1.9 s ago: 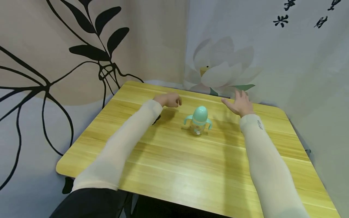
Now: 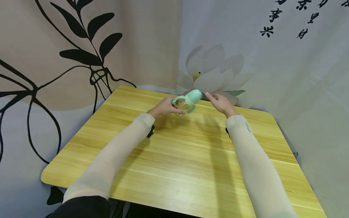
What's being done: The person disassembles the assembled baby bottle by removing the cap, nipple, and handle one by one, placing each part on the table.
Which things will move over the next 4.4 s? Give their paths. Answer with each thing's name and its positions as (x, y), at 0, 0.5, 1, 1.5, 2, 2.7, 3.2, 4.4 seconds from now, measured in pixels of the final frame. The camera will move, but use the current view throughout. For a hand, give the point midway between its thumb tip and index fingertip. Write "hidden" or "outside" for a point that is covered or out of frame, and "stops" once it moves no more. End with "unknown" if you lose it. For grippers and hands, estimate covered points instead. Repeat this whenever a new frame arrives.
clear baby bottle body: (182, 105) (184, 105) (185, 107) (186, 110) (186, 112) (183, 109) stops
mint green bottle cap: (194, 96) (199, 98) (199, 97) (202, 100) (208, 99) (220, 112) (219, 118) (218, 119)
mint green bottle handle ring: (188, 101) (190, 101) (191, 103) (192, 105) (191, 108) (188, 105) (188, 106) (190, 104)
right hand: (205, 95) (194, 97) (194, 97) (196, 98) (205, 96) (216, 111) (216, 116) (205, 102)

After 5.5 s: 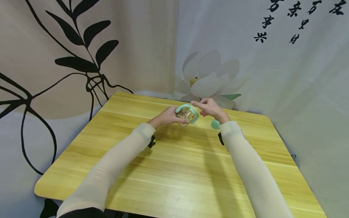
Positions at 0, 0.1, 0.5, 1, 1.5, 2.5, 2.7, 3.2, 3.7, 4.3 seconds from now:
nipple with yellow collar and straw: (195, 106) (194, 106) (194, 105) (194, 103) (198, 101) (195, 100) (196, 100) (194, 99) (195, 100) (196, 102)
left hand: (184, 118) (184, 119) (184, 119) (184, 117) (185, 111) stops
right hand: (194, 106) (193, 106) (192, 105) (192, 103) (194, 101) (195, 99) (194, 99) (192, 100) (193, 101) (194, 102)

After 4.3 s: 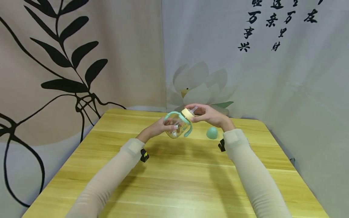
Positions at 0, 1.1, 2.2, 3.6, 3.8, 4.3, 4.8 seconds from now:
nipple with yellow collar and straw: (188, 114) (189, 116) (190, 111) (201, 99) (204, 104) (199, 118) (199, 120)
mint green bottle handle ring: (183, 118) (184, 121) (186, 115) (176, 120) stops
left hand: (176, 124) (177, 127) (178, 123) (168, 127) stops
right hand: (186, 114) (187, 117) (189, 111) (202, 100) (205, 103) (199, 120) (197, 120)

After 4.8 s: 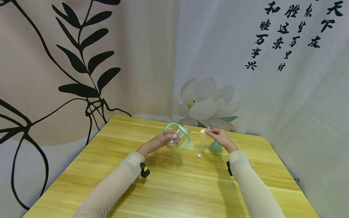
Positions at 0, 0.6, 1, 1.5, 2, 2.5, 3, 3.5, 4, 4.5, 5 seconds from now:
clear baby bottle body: (177, 137) (176, 137) (176, 137) (175, 137) (176, 138) (177, 136) (176, 129) stops
nipple with yellow collar and straw: (206, 132) (207, 137) (207, 139) (208, 139) (210, 138) (209, 139) (212, 137) stops
mint green bottle handle ring: (183, 130) (182, 129) (182, 129) (181, 129) (182, 130) (182, 128) (179, 121) (181, 122) (181, 119) stops
left hand: (174, 137) (173, 137) (173, 137) (172, 137) (174, 138) (174, 137) (171, 131) (174, 130) stops
right hand: (202, 132) (204, 137) (204, 138) (204, 139) (209, 138) (207, 131) (188, 124) (184, 130) (185, 129) (186, 128) (185, 126)

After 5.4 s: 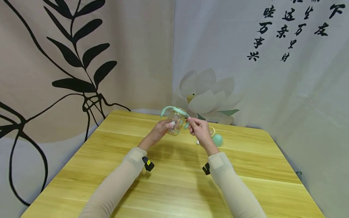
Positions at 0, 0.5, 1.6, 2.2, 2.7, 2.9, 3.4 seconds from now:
clear baby bottle body: (175, 123) (171, 124) (171, 124) (170, 124) (169, 121) (164, 118) (157, 121)
mint green bottle handle ring: (180, 111) (196, 105) (186, 128) stops
left hand: (172, 123) (167, 126) (167, 125) (167, 126) (167, 122) (163, 118) (155, 122)
right hand: (185, 119) (197, 118) (191, 133) (191, 135) (192, 132) (193, 130) (198, 126)

